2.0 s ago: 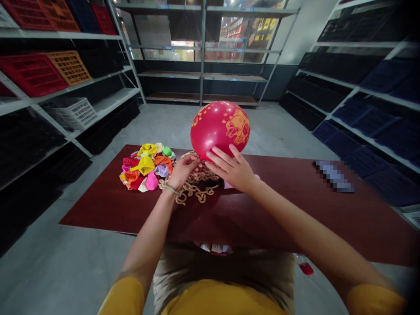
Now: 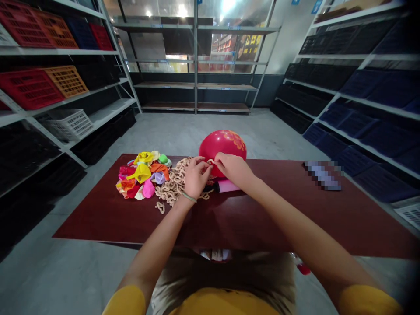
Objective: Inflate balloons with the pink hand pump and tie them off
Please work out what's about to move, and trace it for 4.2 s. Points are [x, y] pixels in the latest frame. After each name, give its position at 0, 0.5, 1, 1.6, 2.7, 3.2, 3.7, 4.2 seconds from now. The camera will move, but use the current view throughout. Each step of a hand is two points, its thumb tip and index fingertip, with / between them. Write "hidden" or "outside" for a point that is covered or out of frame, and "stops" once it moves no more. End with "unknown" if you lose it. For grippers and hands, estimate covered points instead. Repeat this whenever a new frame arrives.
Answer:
red balloon with gold pattern: [223, 149] [223, 146] [225, 128] [229, 148] [218, 149] [209, 145] [224, 149] [225, 149]
tan balloon tie clip: [211, 162] [216, 161] [219, 162] [218, 164] [226, 166] [221, 167] [217, 166] [218, 169]
left hand: [211, 166]/[212, 168] [212, 162]/[212, 166] [214, 162]/[214, 164] [211, 160]/[209, 161] [225, 170]/[224, 173] [225, 175]/[223, 176] [217, 164]/[220, 174] [221, 168]/[221, 180]
right hand: [217, 160]/[218, 164] [224, 163]/[223, 164] [224, 159]/[221, 160] [224, 165]/[222, 165] [230, 160]/[228, 155] [221, 166]/[222, 162] [228, 163]/[225, 159] [229, 171]/[226, 169]

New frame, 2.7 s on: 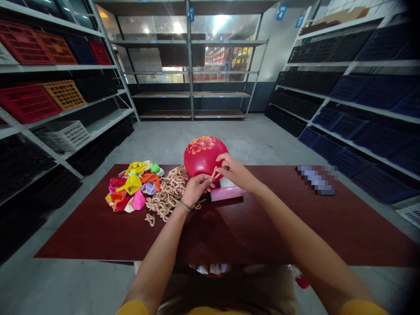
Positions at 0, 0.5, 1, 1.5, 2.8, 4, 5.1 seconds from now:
red balloon with gold pattern: [206, 157] [197, 154] [212, 157] [216, 156] [211, 157] stops
tan balloon tie clip: [214, 175] [210, 176] [205, 175] [208, 178] [209, 179] [210, 187] [210, 187]
left hand: [214, 179]/[214, 182] [215, 183]/[214, 185] [206, 173]/[210, 183] [210, 177]/[211, 188] [214, 184]/[213, 185] stops
right hand: [218, 169]/[216, 164] [208, 175]/[210, 171] [216, 172]/[213, 168] [219, 180]/[216, 178] [221, 181]/[214, 178] [219, 183]/[216, 184] [219, 182]/[217, 183]

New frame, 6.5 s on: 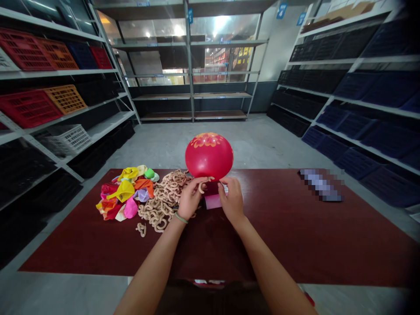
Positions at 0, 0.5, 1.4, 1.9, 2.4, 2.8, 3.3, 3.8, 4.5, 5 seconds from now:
red balloon with gold pattern: [209, 156] [189, 173] [189, 173] [189, 173] [189, 173] [189, 173] hidden hidden hidden hidden
pink balloon: [131, 208] [131, 208] [132, 209] [139, 212] [155, 194] [166, 181] [166, 182] [165, 183] [172, 183] [169, 181]
pink hand pump: [214, 201] [214, 201] [212, 203] [211, 200] [217, 187] [222, 193] [214, 198] stops
left hand: [205, 186]/[206, 178] [200, 183]/[202, 180] [136, 212]/[135, 205] [135, 201]/[143, 201] unknown
right hand: [221, 184]/[220, 182] [218, 186]/[215, 185] [201, 209]/[201, 197] [206, 206]/[202, 193] [213, 193]/[217, 176] [217, 198]/[219, 182] [212, 202]/[211, 188] [211, 202]/[211, 187] [209, 202]/[210, 187] [207, 202]/[210, 188]

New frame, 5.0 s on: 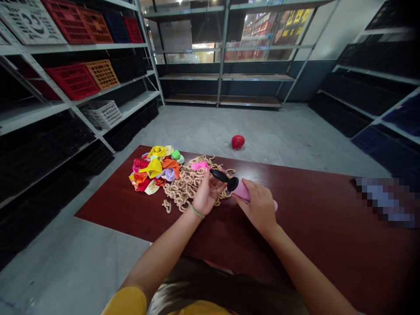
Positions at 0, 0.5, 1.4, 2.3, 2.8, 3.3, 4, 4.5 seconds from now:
pink balloon: [199, 165] [191, 171] [194, 139] [178, 142] [184, 141] [151, 125] [152, 133] [153, 138]
pink hand pump: [242, 190] [233, 191] [233, 187] [229, 190] [236, 188] [230, 187] stops
left hand: [207, 168]/[221, 170] [198, 168]/[205, 173] [208, 151]/[212, 160] [192, 149]/[199, 159] [202, 151]/[209, 160] [174, 136]/[183, 144] unknown
right hand: [236, 194]/[242, 179] [234, 198]/[232, 179] [235, 199]/[236, 187] [234, 201]/[233, 187] [235, 198]/[236, 186] [235, 198]/[235, 186] [241, 194]/[239, 182] [238, 196]/[236, 185]

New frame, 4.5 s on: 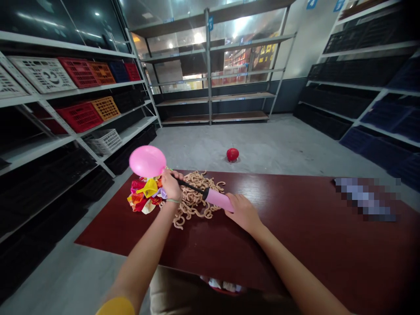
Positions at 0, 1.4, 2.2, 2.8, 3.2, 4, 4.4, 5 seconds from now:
pink balloon: [148, 162] [143, 156] [131, 153] [146, 165] [161, 164] [169, 155] [139, 153] [141, 164]
pink hand pump: [217, 199] [218, 199] [217, 199] [218, 199] [225, 196] [227, 195] [221, 198] [218, 199]
left hand: [168, 167]/[172, 173] [165, 163]/[171, 170] [161, 162]/[167, 168] [170, 163]/[177, 169] [191, 168]/[198, 174] [195, 168]/[203, 173] [174, 161]/[181, 166] [168, 165]/[176, 172]

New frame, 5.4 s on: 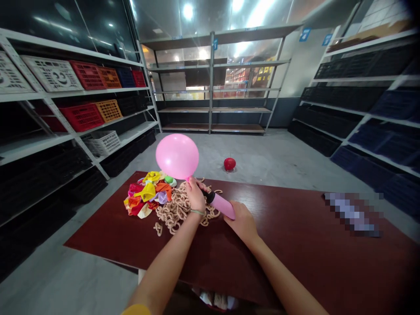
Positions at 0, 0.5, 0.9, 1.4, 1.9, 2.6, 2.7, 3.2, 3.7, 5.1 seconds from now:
pink balloon: [177, 157] [148, 154] [155, 152] [184, 154] [140, 166] [196, 163] [194, 164] [211, 174] [214, 181] [224, 187]
pink hand pump: [221, 205] [220, 203] [217, 205] [223, 204] [227, 206] [221, 212] [221, 213] [216, 213] stops
left hand: [192, 176]/[198, 184] [175, 167]/[181, 173] [175, 168]/[180, 174] [193, 178]/[200, 183] [164, 180]/[170, 185] [191, 189]/[193, 198] [194, 192]/[193, 199] [201, 199]/[200, 201] [201, 199]/[200, 201] [204, 198]/[205, 200]
right hand: [228, 214]/[228, 203] [228, 212]/[228, 202] [225, 214]/[225, 204] [228, 212]/[229, 198] [232, 216]/[232, 200] [230, 217]/[227, 202] [231, 214]/[228, 201] [218, 199]/[208, 189] [206, 199]/[199, 191] [211, 202]/[204, 193]

